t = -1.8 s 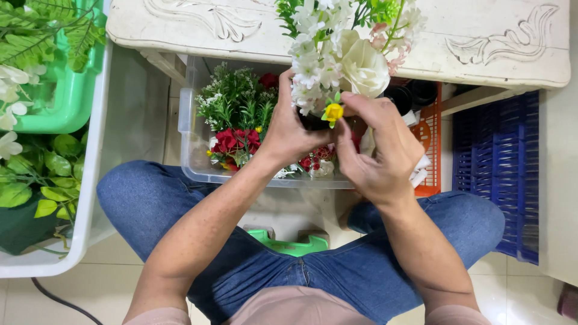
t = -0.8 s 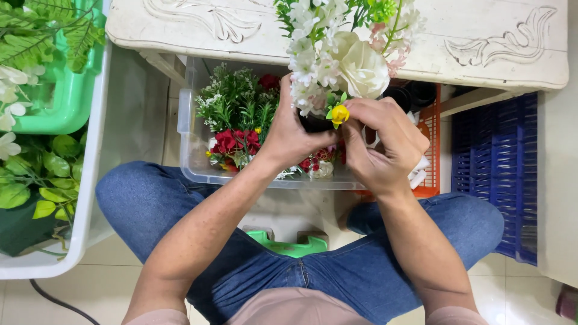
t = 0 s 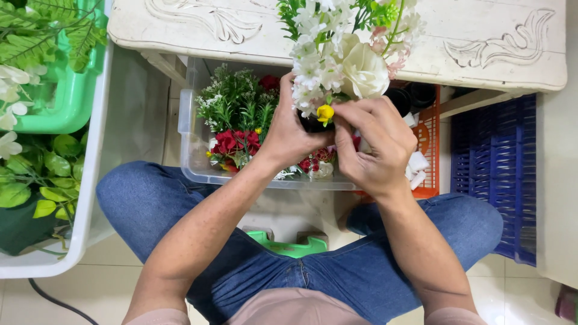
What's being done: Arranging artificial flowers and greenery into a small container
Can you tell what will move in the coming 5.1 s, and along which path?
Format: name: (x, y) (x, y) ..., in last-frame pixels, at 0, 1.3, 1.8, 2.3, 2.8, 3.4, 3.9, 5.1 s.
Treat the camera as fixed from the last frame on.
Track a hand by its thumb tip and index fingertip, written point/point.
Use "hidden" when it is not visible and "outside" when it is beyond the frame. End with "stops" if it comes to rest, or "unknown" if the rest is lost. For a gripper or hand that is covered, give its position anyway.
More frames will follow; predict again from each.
yellow flower sprig: (326, 113) (361, 118) (344, 118) (327, 119) (320, 115) (310, 117) (321, 111) (319, 111)
left hand: (341, 132)/(311, 73) (346, 134)/(314, 79) (342, 137)/(315, 80) (340, 135)/(315, 82) (340, 132)/(314, 80) (340, 132)/(315, 81) (336, 130)/(314, 81) (339, 135)/(322, 84)
right hand: (339, 106)/(329, 108) (354, 127)/(337, 118) (348, 119)/(334, 109) (335, 123)/(337, 111) (329, 129)/(339, 107) (322, 129)/(333, 113) (332, 129)/(333, 116) (334, 121)/(337, 102)

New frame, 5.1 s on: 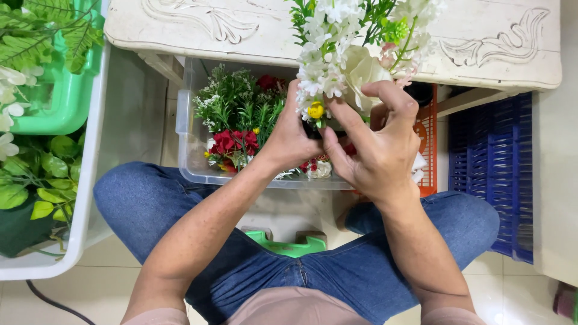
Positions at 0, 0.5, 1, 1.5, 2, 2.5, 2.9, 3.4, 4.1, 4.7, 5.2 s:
black pot with white flower arrangement: (345, 67) (347, 66) (344, 66) (339, 67) (315, 55) (310, 55) (307, 55) (312, 54) (320, 47) (332, 52) (329, 51)
yellow flower sprig: (316, 111) (318, 107) (318, 107) (307, 106) (271, 85) (273, 83) (268, 78) (273, 78) (277, 93) (300, 97) (302, 89)
yellow flower sprig: hidden hidden hidden hidden hidden hidden hidden hidden (458, 69) (352, 110) (336, 109)
left hand: (336, 135)/(319, 84) (337, 136)/(320, 84) (338, 136)/(319, 87) (345, 142)/(329, 77) (328, 120)/(318, 90) (322, 119)/(311, 69) (320, 112)/(319, 86) (333, 111)/(321, 93) (329, 122)/(321, 70) (344, 120)/(334, 68) (326, 120)/(300, 61)
right hand: (331, 120)/(334, 102) (331, 121)/(335, 116) (329, 123)/(335, 119) (376, 130)/(382, 123) (298, 134)/(304, 131) (253, 135)/(256, 136) (276, 131)/(277, 128) (318, 125)/(322, 128) (453, 72)/(482, 50) (367, 103)/(359, 105) (347, 108)/(338, 101)

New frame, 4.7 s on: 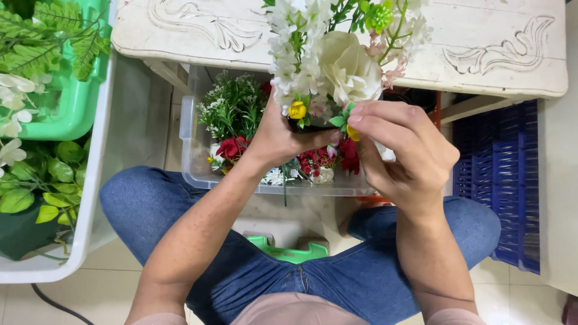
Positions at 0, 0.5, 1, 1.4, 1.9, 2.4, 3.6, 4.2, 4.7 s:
black pot with white flower arrangement: (330, 67) (328, 64) (329, 64) (331, 66) (330, 67) (332, 75) (336, 75) (340, 78) (340, 78)
yellow flower sprig: (298, 110) (301, 101) (303, 105) (320, 124) (315, 124) (299, 101) (310, 109) (314, 115) (306, 114)
yellow flower sprig: (349, 127) (333, 126) (319, 136) (346, 119) (352, 121) (352, 126) (340, 115) (340, 131) (329, 130)
left hand: (342, 134)/(332, 82) (325, 132)/(299, 73) (326, 123)/(302, 69) (340, 135)/(311, 72) (339, 138)/(329, 85) (324, 113)/(330, 87) (326, 127)/(319, 84) (326, 133)/(314, 79) (324, 134)/(316, 75)
right hand: (363, 120)/(355, 122) (344, 124)/(334, 117) (330, 134)/(318, 121) (353, 120)/(346, 103) (354, 122)/(353, 110) (355, 127)/(357, 115) (334, 129)/(339, 106) (347, 146)/(339, 117) (324, 136)/(335, 114)

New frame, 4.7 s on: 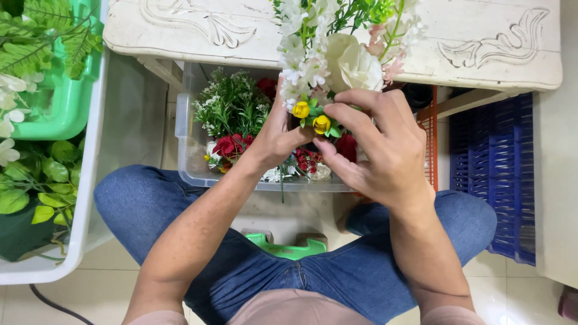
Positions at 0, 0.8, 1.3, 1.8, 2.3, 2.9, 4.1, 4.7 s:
black pot with white flower arrangement: (334, 72) (312, 65) (290, 59) (264, 56) (261, 61) (271, 65) (276, 69) (277, 66)
yellow flower sprig: (301, 109) (279, 101) (254, 89) (229, 73) (222, 71) (235, 75) (240, 77) (241, 77)
yellow flower sprig: (322, 124) (304, 112) (284, 98) (263, 78) (259, 74) (271, 79) (276, 81) (278, 81)
left hand: (319, 128)/(311, 70) (322, 128)/(314, 88) (307, 116)/(282, 55) (283, 97)/(272, 48) (280, 96)/(273, 56) (291, 98)/(288, 72) (296, 100)/(288, 81) (294, 101)/(289, 75)
right hand: (318, 131)/(328, 108) (383, 123)/(390, 93) (315, 134)/(317, 137) (319, 159)/(313, 154) (328, 139)/(324, 139) (300, 174)/(295, 171) (333, 128)/(330, 129) (302, 148)/(301, 132)

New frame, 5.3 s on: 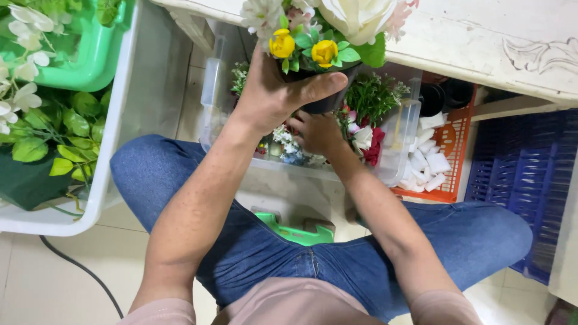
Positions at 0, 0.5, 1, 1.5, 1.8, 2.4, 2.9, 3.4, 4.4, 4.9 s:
black pot with white flower arrangement: (325, 40) (327, 42) (327, 44) (340, 49) (345, 50) (351, 38) (376, 34) (387, 48) (393, 52) (394, 52)
yellow flower sprig: (282, 44) (285, 40) (291, 51) (299, 47) (306, 47) (312, 50) (334, 81) (346, 93) (350, 100) (352, 101)
yellow flower sprig: (324, 52) (329, 48) (332, 59) (342, 55) (346, 56) (349, 61) (368, 87) (379, 99) (376, 114) (386, 105)
leafy stem with two yellow buds: hidden hidden hidden hidden hidden (350, 114) (499, 84) (475, 100) (442, 138) (511, 137)
blue flower sprig: (294, 155) (297, 159) (297, 159) (310, 152) (309, 151) (313, 157) stops
left hand: (343, 80)/(335, 46) (344, 76)/(334, 37) (341, 85)/(324, 42) (351, 83)/(339, 30) (355, 84)/(341, 28) (360, 90)/(351, 24) (374, 111)/(367, 67) (387, 122)/(379, 68) (392, 129)/(389, 84) (394, 123)/(393, 83)
right hand: (294, 138)/(288, 122) (289, 118)/(293, 122) (292, 136)/(286, 132) (317, 147)/(308, 137) (316, 144)/(312, 136) (350, 107)/(358, 100) (508, 86)/(525, 63) (486, 107)/(468, 113) (422, 121)/(433, 98) (473, 102)/(503, 89)

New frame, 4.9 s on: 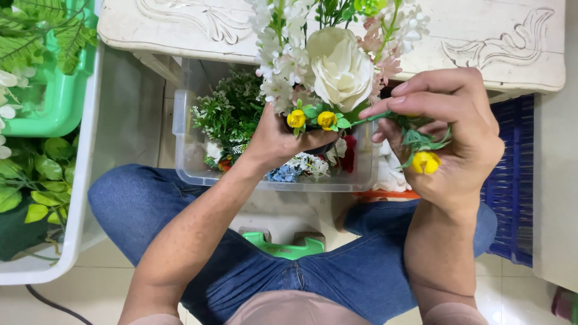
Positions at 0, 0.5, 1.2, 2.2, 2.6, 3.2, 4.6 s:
yellow flower sprig: (296, 119) (291, 115) (300, 111) (300, 114) (303, 112) (300, 112) (293, 105)
leafy stem with two yellow buds: (415, 140) (422, 142) (367, 123) (356, 122) (366, 123) (356, 124) (347, 115)
left hand: (335, 136)/(332, 98) (324, 132)/(331, 93) (331, 128)/(331, 106) (333, 128)/(336, 107) (333, 129)/(331, 107) (336, 130)/(333, 98) (329, 122)/(327, 88)
right hand: (382, 113)/(399, 100) (384, 129)/(435, 90) (378, 117)/(366, 110) (362, 131)/(358, 116) (373, 131)/(356, 112) (372, 122)/(363, 115) (363, 135)/(361, 97)

